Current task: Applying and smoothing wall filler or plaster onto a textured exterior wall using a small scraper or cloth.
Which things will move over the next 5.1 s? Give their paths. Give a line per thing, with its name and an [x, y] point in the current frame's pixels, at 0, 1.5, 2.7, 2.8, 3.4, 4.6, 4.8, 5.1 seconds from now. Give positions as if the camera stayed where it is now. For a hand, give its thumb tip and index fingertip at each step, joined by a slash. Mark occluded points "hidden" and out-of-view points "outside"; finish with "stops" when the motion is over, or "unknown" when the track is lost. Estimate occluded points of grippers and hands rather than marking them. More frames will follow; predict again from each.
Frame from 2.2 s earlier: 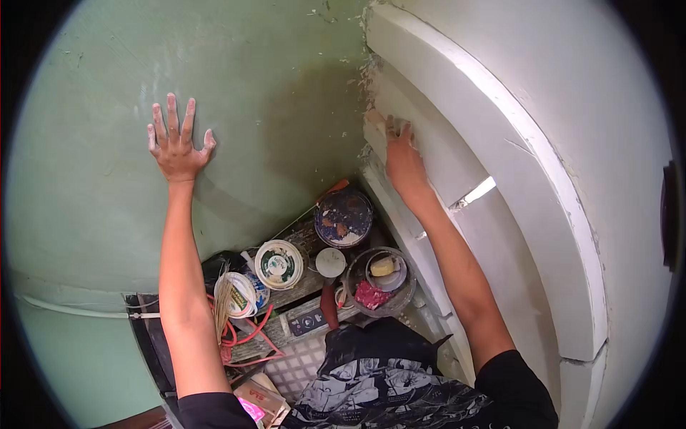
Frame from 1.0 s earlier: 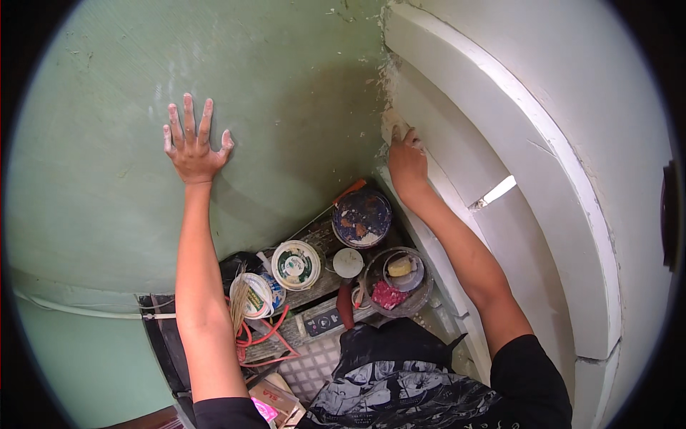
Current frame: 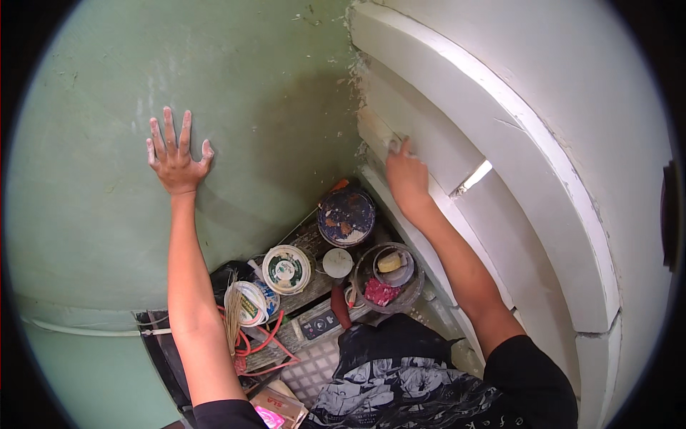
small sheet of sandpaper: [394, 144] [444, 206] [490, 325] [471, 339] [496, 321] [475, 331] [493, 306] [487, 283]
right hand: [395, 159]/[398, 148] [445, 233]/[448, 211] [485, 337]/[491, 316] [478, 344]/[482, 324] [492, 336]/[501, 314] [485, 335]/[490, 315] [484, 322]/[494, 304] [476, 302]/[483, 282]

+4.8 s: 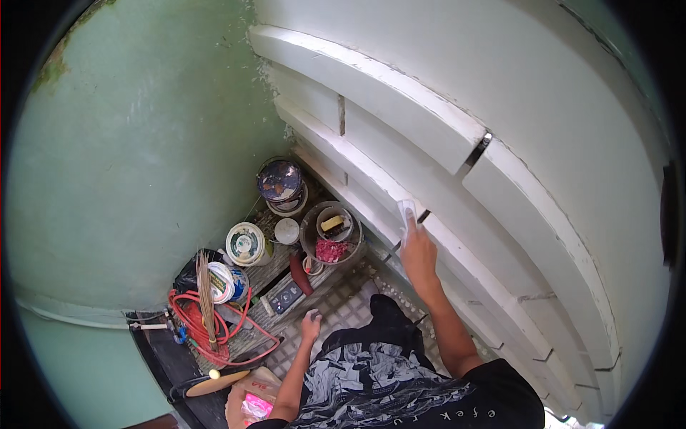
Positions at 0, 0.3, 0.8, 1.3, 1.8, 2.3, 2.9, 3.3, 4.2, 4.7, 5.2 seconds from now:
small sheet of sandpaper: [407, 216] [391, 195] [334, 170] [299, 149] [284, 108] [285, 115] [283, 103] [286, 101] [321, 147] [378, 165] [422, 228]
left hand: [318, 315]/[316, 309] [314, 325]/[313, 322] [309, 329]/[307, 325] [309, 335]/[305, 331] [310, 342]/[307, 338] [316, 346]/[310, 342] [316, 350]/[312, 348] [313, 347]/[310, 344] [306, 349]/[304, 344] [307, 352]/[306, 347] [304, 346]/[304, 341]
right hand: [404, 232]/[409, 214] [387, 214]/[389, 195] [338, 185]/[336, 172] [309, 149]/[307, 138] [291, 117]/[289, 106] [284, 115]/[277, 107] [284, 108]/[281, 98] [288, 106]/[285, 97] [322, 143]/[325, 137] [383, 177]/[384, 164] [424, 241]/[423, 224]

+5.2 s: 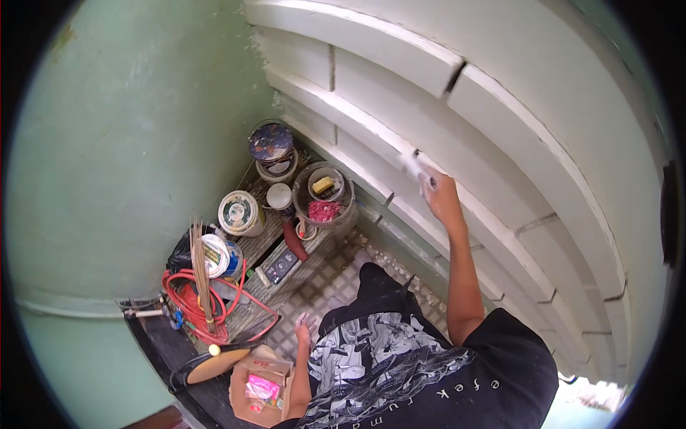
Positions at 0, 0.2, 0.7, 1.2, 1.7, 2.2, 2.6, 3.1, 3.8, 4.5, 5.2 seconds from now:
small sheet of sandpaper: [416, 169] [430, 193] [473, 227] [454, 299] [475, 304] [446, 375] [449, 392] [470, 347] [450, 337] [428, 358] [513, 355]
left hand: [304, 317]/[303, 312] [305, 314]/[304, 308] [310, 322]/[308, 316] [340, 331]/[337, 324] [349, 351]/[345, 343] [374, 327]/[371, 319] [384, 334]/[384, 327] [421, 351]/[422, 350] [440, 396]/[439, 395] [442, 390]/[441, 389] [417, 406]/[416, 401]
right hand: [418, 181]/[416, 166] [437, 199]/[437, 183] [472, 238]/[472, 223] [451, 301]/[454, 294] [471, 307]/[472, 301] [442, 373]/[442, 375] [449, 389]/[445, 390] [465, 348]/[467, 345] [450, 341]/[455, 332] [434, 355]/[435, 348] [507, 360]/[511, 356]

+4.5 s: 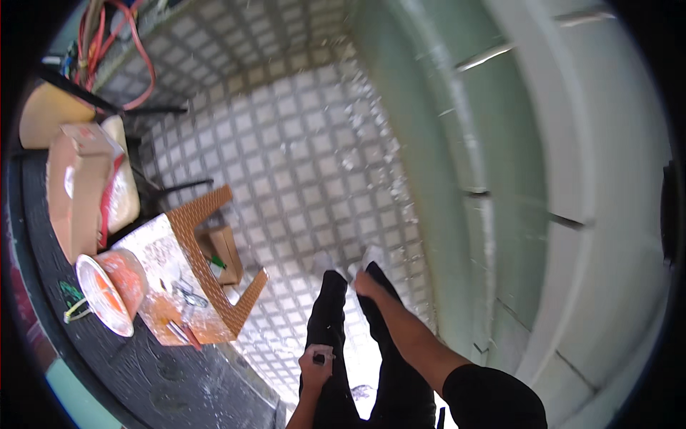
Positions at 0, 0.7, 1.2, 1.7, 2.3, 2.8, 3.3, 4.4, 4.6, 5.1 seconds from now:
small sheet of sandpaper: [355, 272] [473, 356] outside [493, 418] [444, 421] outside [490, 421] [500, 417] [496, 426] [493, 424]
left hand: [341, 347]/[341, 343] [289, 344]/[293, 335] [280, 343]/[285, 340] [349, 389]/[347, 360] outside outside outside outside stops
right hand: [366, 273]/[372, 263] [462, 360]/[469, 356] outside [493, 417]/[491, 418] [448, 422]/[446, 420] outside/[483, 428] [491, 427]/[490, 421] [498, 419]/[503, 419] [499, 426]/[498, 427] [496, 421]/[497, 422]

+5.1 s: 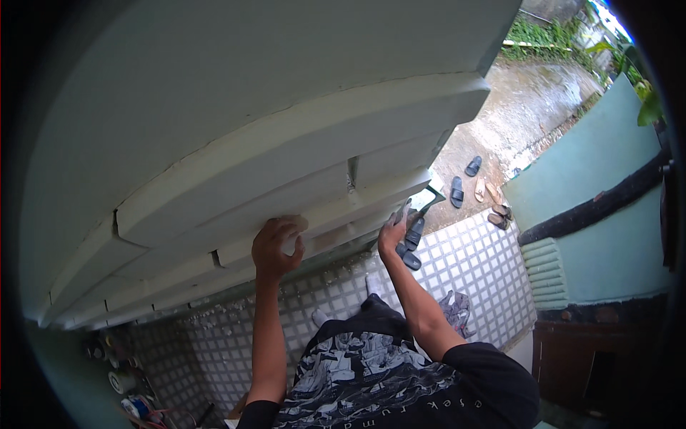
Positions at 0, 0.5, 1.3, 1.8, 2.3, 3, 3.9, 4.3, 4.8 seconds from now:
small sheet of sandpaper: [400, 214] [417, 215] [341, 225] [326, 222] [336, 215] [337, 237] [304, 243] [287, 233] [280, 235]
left hand: [297, 239]/[296, 230] [301, 240]/[299, 231] [309, 342]/[303, 337] [280, 359]/[276, 353] [262, 363]/[260, 357] [297, 345]/[295, 340] [328, 368]/[320, 361] [323, 379]/[317, 373] [323, 375]/[317, 370]
right hand: [389, 216]/[400, 206] [411, 213]/[426, 206] [338, 230]/[334, 222] [340, 227]/[331, 222] [355, 228]/[349, 220] [349, 241]/[331, 240] [316, 237]/[301, 241] [299, 239]/[288, 239] [293, 246]/[286, 243]

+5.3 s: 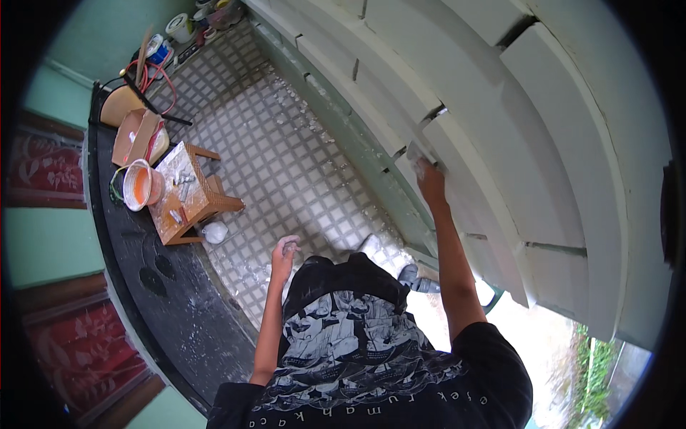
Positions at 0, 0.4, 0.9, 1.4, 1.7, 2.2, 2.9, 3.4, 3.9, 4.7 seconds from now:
small sheet of sandpaper: [418, 156] [416, 145] [414, 143] [418, 134] [390, 145] [375, 119] [361, 114] [358, 103] [354, 107] [363, 106]
left hand: [293, 246]/[296, 238] [291, 252]/[293, 244] [271, 217]/[273, 211] [235, 190]/[238, 186] [245, 169]/[249, 166] [258, 125]/[264, 121] [264, 89]/[270, 90] [273, 94]/[279, 94] [280, 74]/[286, 73] [337, 35]/[356, 30]
right hand: [414, 170]/[416, 160] [408, 162]/[409, 154] [411, 162]/[410, 152] [409, 148]/[410, 138] [388, 159]/[387, 150] [363, 127]/[365, 118] [349, 119]/[353, 110] [347, 108]/[351, 102] stops

